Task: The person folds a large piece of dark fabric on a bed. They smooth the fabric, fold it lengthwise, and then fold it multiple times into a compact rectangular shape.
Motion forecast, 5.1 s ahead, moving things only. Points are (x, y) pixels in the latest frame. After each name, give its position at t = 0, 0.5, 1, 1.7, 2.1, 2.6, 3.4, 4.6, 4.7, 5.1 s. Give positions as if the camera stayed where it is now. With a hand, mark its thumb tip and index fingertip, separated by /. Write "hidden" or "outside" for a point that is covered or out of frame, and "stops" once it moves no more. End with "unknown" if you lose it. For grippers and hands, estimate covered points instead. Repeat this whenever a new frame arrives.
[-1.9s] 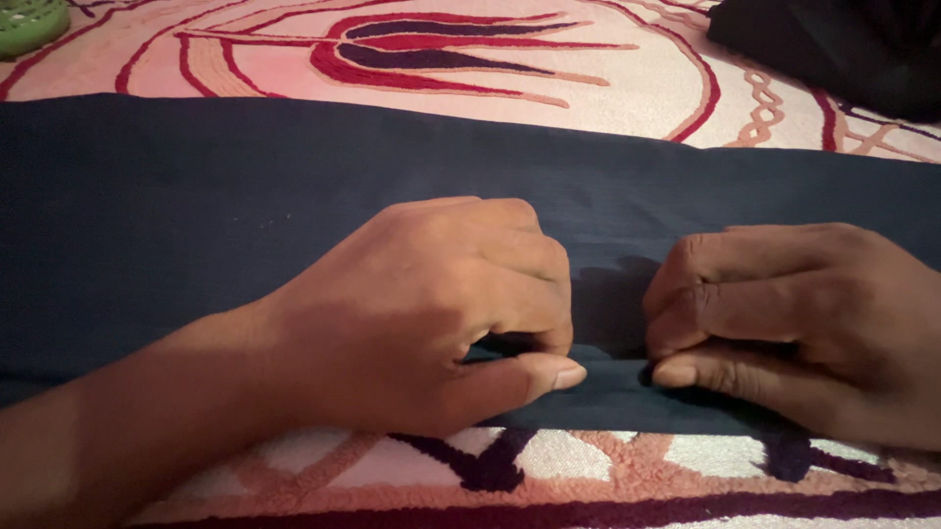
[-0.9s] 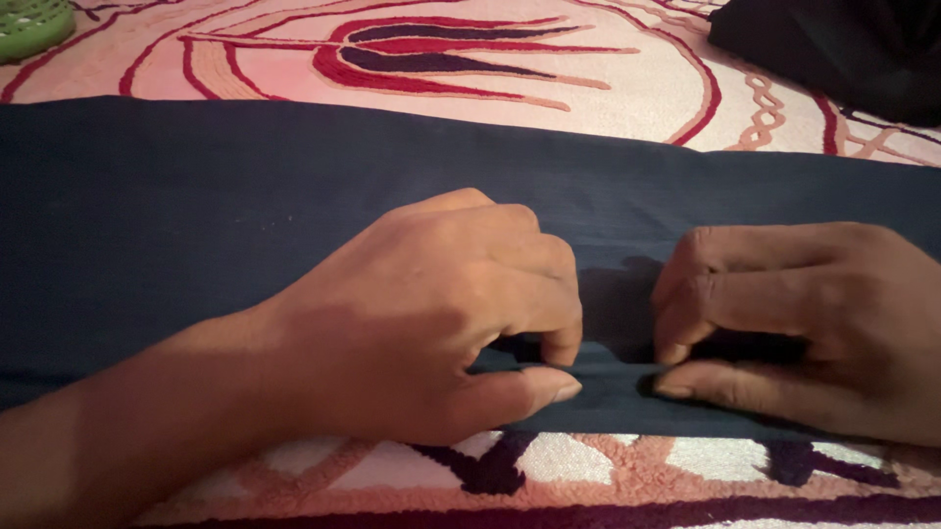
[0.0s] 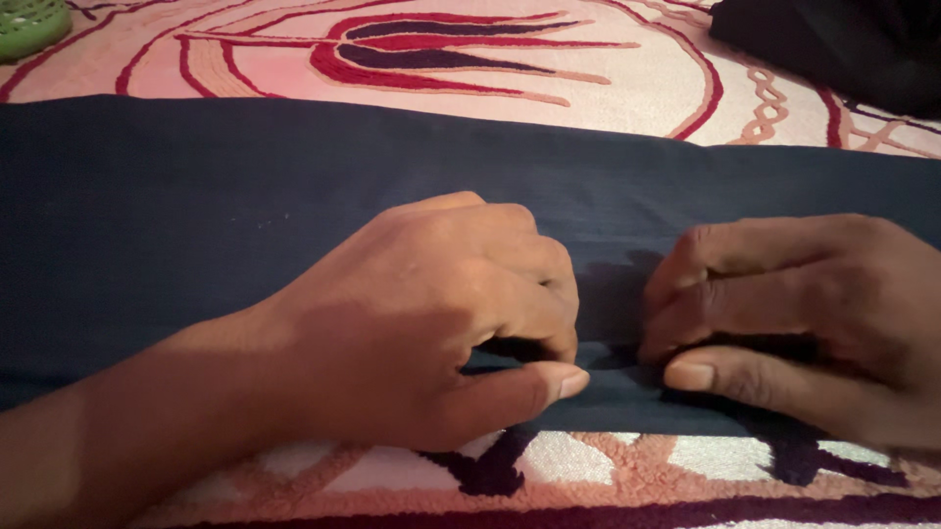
dark navy fabric (trousers): (470, 179) (471, 182) (468, 183) (457, 181) (457, 175) (457, 174) (457, 165) stops
left hand: (565, 388)/(539, 374) (558, 389)/(532, 373) (556, 387)/(533, 370) (551, 378)/(542, 357) (555, 372)/(538, 357) (569, 369)/(543, 344) (556, 358)/(545, 333) (569, 350)/(543, 322) (566, 349)/(545, 320) (548, 348)/(528, 318)
right hand: (684, 385)/(663, 368) (681, 397)/(673, 372) (682, 403)/(692, 365) (680, 390)/(692, 358) (685, 381)/(673, 352) (699, 389)/(698, 373) (667, 360)/(663, 328) (681, 357)/(700, 343) stops

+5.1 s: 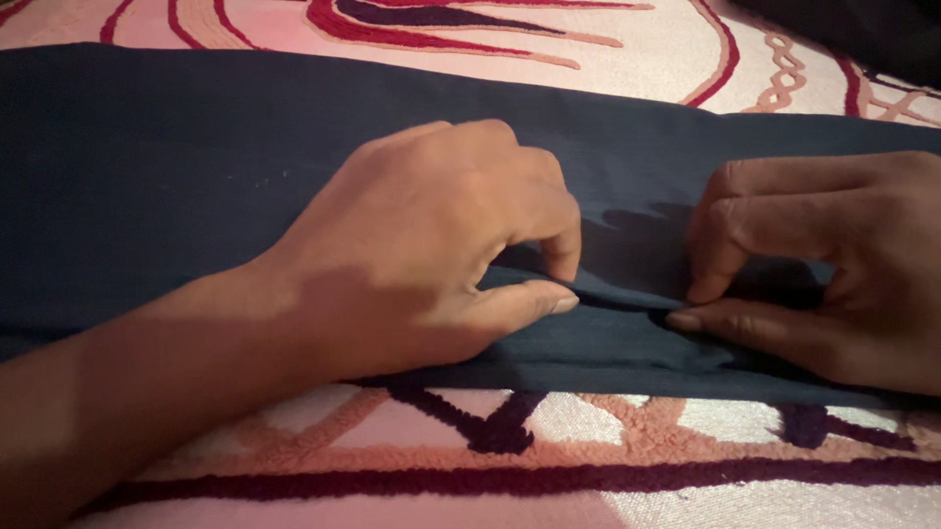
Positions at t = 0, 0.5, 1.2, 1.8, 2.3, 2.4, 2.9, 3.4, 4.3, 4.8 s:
dark navy fabric (trousers): (470, 112) (472, 113) (471, 118) (468, 122) (466, 126) (470, 135) (467, 139) (467, 154) (464, 157) (462, 162)
left hand: (562, 305)/(542, 275) (571, 298)/(546, 273) (579, 316)/(541, 283) (586, 299)/(554, 285) (591, 326)/(559, 297) (596, 331)/(559, 302) (586, 381)/(542, 334) (573, 418)/(562, 368) (564, 422)/(548, 385) (552, 429)/(537, 377)
right hand: (695, 329)/(719, 309) (699, 311)/(703, 304) (703, 315)/(702, 303) (702, 338)/(706, 303) (707, 358)/(700, 312) (712, 365)/(711, 326) (712, 393)/(713, 368) (722, 440)/(714, 396) (706, 439)/(728, 413) (741, 444)/(760, 409)

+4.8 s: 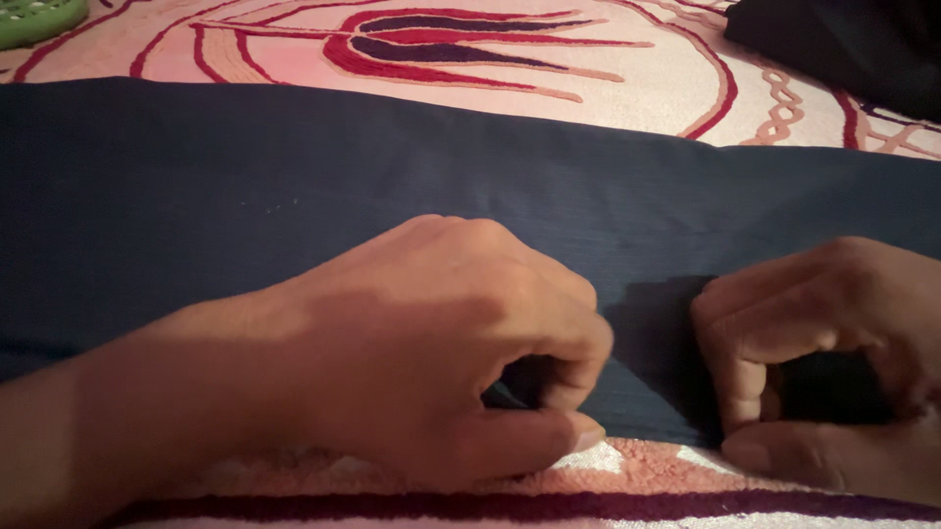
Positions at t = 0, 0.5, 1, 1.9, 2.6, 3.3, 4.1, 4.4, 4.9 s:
left hand: (564, 447)/(550, 397) (542, 434)/(611, 417) (543, 430)/(535, 438) (580, 397)/(478, 381) (577, 441)/(625, 439) (583, 415)/(532, 416) (585, 431)/(621, 435) (570, 432)/(612, 441) (515, 417)/(530, 430)
right hand: (749, 465)/(766, 431) (748, 470)/(690, 426) (784, 464)/(786, 463) (717, 397)/(731, 397) (721, 412)/(669, 435) (781, 434)/(774, 453) (714, 445)/(650, 435) (734, 454)/(690, 444) (763, 436)/(741, 456)

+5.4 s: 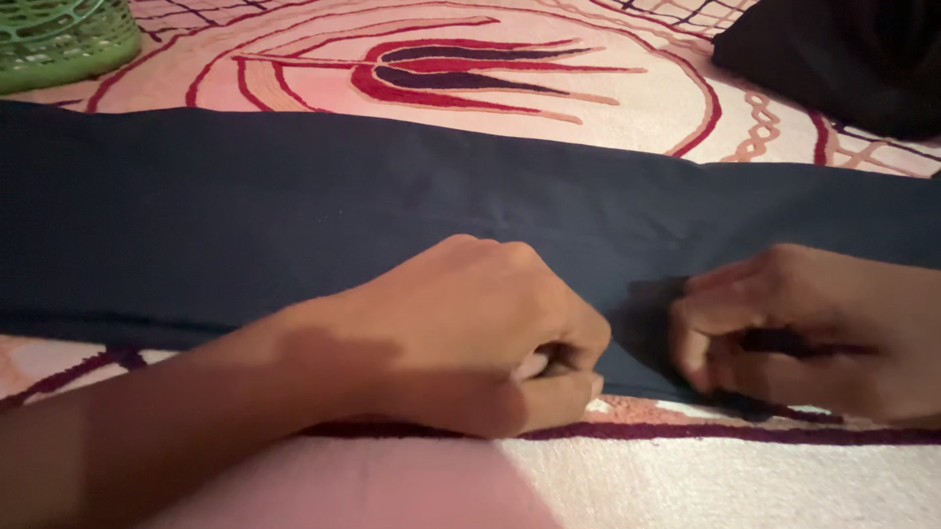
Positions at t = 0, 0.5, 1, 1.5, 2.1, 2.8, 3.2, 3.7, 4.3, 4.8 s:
dark navy fabric (trousers): (479, 215) (478, 217) (480, 201) (471, 197) (476, 198) (476, 203) (477, 193) (471, 203) stops
left hand: (571, 387)/(540, 387) (577, 402)/(602, 394) (534, 389)/(543, 388) (514, 381)/(465, 367) (586, 380)/(561, 350) (551, 339)/(572, 349) (591, 347)/(598, 327) (594, 369)/(579, 356) (608, 378)/(587, 367) (609, 378)/(592, 365)
right hand: (731, 383)/(714, 390) (699, 398)/(634, 397) (724, 389)/(675, 400) (759, 377)/(736, 405) (681, 390)/(673, 356) (682, 361)/(665, 352) (668, 366)/(651, 333) (670, 382)/(670, 361) (656, 391)/(661, 361) (651, 390)/(658, 361)

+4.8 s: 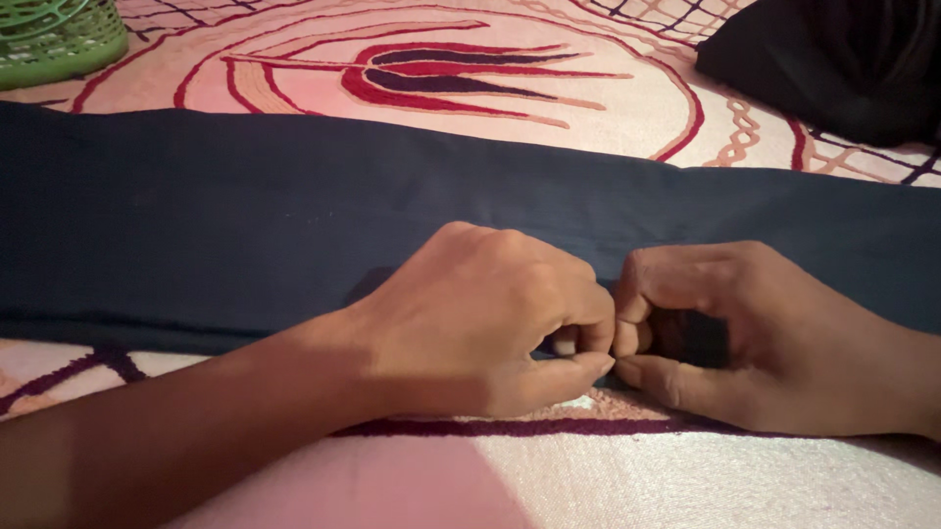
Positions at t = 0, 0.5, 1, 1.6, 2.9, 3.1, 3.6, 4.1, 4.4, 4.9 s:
dark navy fabric (trousers): (466, 207) (464, 203) (461, 205) (463, 203) (463, 204) (464, 204) (464, 203) (512, 251) stops
left hand: (591, 368)/(576, 357) (581, 367)/(564, 357) (555, 383)/(551, 372) (528, 383)/(518, 378) (564, 359)/(559, 348) (562, 357)/(560, 345) (582, 364)/(543, 365) (559, 319)/(560, 246) (546, 348)/(552, 237) (501, 278)/(500, 194)
right hand: (631, 381)/(638, 354) (651, 383)/(646, 357) (666, 392)/(658, 366) (703, 397)/(697, 382) (684, 401)/(659, 388) (690, 407)/(659, 384) (668, 384)/(688, 363) (700, 334)/(668, 271) (701, 366)/(635, 244) (766, 341)/(690, 208)

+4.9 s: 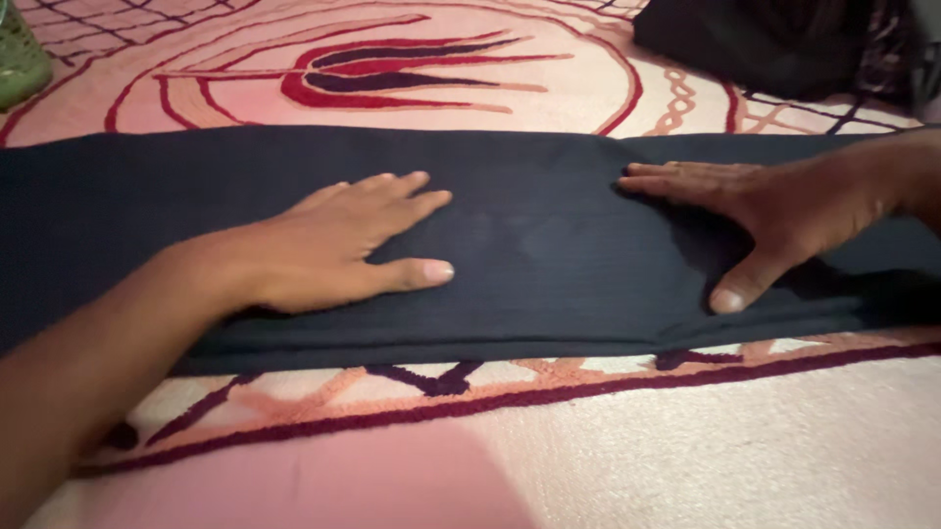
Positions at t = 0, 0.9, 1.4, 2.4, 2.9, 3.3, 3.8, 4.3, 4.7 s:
dark navy fabric (trousers): (448, 232) (448, 232) (448, 232) (448, 232) (476, 248) (473, 248) (482, 255) (479, 254) (473, 253)
left hand: (441, 278)/(440, 191) (450, 271)/(438, 197) (452, 268)/(441, 198) outside/(882, 188) outside/(903, 195) outside outside outside outside
right hand: (713, 313)/(635, 187) (725, 272)/(668, 181) (937, 223)/(934, 171) outside outside outside outside outside outside

